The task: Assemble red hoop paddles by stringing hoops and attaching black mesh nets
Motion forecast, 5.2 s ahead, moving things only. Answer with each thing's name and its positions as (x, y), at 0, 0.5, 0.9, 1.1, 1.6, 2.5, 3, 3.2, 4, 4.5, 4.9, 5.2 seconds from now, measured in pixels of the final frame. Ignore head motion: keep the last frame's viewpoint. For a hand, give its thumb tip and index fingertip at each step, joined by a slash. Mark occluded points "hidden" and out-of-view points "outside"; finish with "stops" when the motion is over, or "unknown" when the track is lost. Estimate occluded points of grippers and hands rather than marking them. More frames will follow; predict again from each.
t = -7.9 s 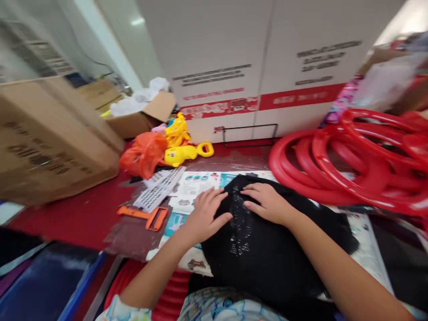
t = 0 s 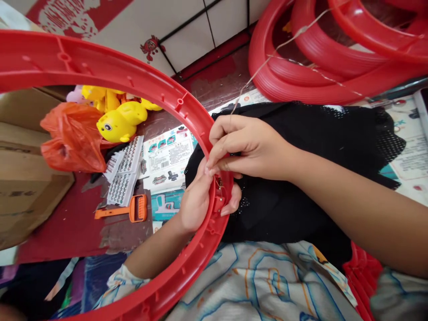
large red plastic hoop: (184, 105) (174, 108) (184, 114) (177, 111) (174, 111) (180, 95) (184, 118) (185, 132) (183, 120) (193, 119) (187, 105) (187, 101)
thin string-light wire: (267, 61) (285, 58) (279, 69) (272, 69) (264, 66) (277, 29) (245, 52) (242, 61) (280, 44) (300, 61) (286, 75) (293, 71)
left hand: (220, 159)/(229, 172) (237, 187)/(228, 167) (234, 189)/(229, 172) (231, 186)/(226, 166) (231, 182)/(228, 157) (226, 160)/(215, 133) (235, 162)/(213, 122) (220, 143)/(226, 136) (238, 185)/(223, 163) (235, 179)/(231, 165) (238, 183)/(238, 170) (238, 187)/(240, 171)
right hand: (208, 161)/(207, 166) (213, 167)/(213, 172) (213, 168)/(218, 174) (213, 168)/(216, 170) (210, 168)/(213, 166) (219, 164)/(221, 159) (219, 158)/(220, 154) (215, 158)/(214, 155) (213, 166)/(213, 163) (217, 161)/(218, 160) (216, 156)/(218, 154) (217, 157)/(218, 156)

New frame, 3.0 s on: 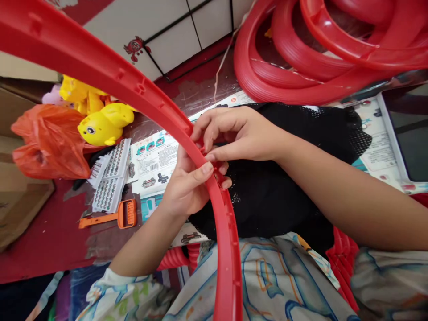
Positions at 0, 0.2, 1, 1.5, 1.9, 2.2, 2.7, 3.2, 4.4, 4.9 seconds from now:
large red plastic hoop: (171, 118) (172, 131) (169, 119) (180, 119) (173, 105) (173, 101) (177, 105) (175, 100) (182, 110) (183, 123)
thin string-light wire: (226, 54) (225, 62) (258, 47) (277, 63) (264, 76) (270, 73) (271, 79) (288, 115) (286, 69) (281, 118)
left hand: (222, 160)/(200, 121) (207, 142)/(214, 135) (226, 181)/(212, 161) (225, 176)/(221, 163) (227, 180)/(227, 167) (227, 184)/(229, 169) (230, 181)/(230, 161) (227, 182)/(233, 176) (237, 186)/(231, 169) (225, 169)/(225, 165)
right hand: (208, 156)/(209, 153) (204, 157)/(202, 153) (202, 164)/(202, 162) (206, 159)/(207, 158) (204, 155)/(206, 152) (205, 156)/(207, 154) (204, 155)/(209, 154) (212, 155)/(213, 158) (201, 141)/(209, 136) (203, 149)/(203, 148)

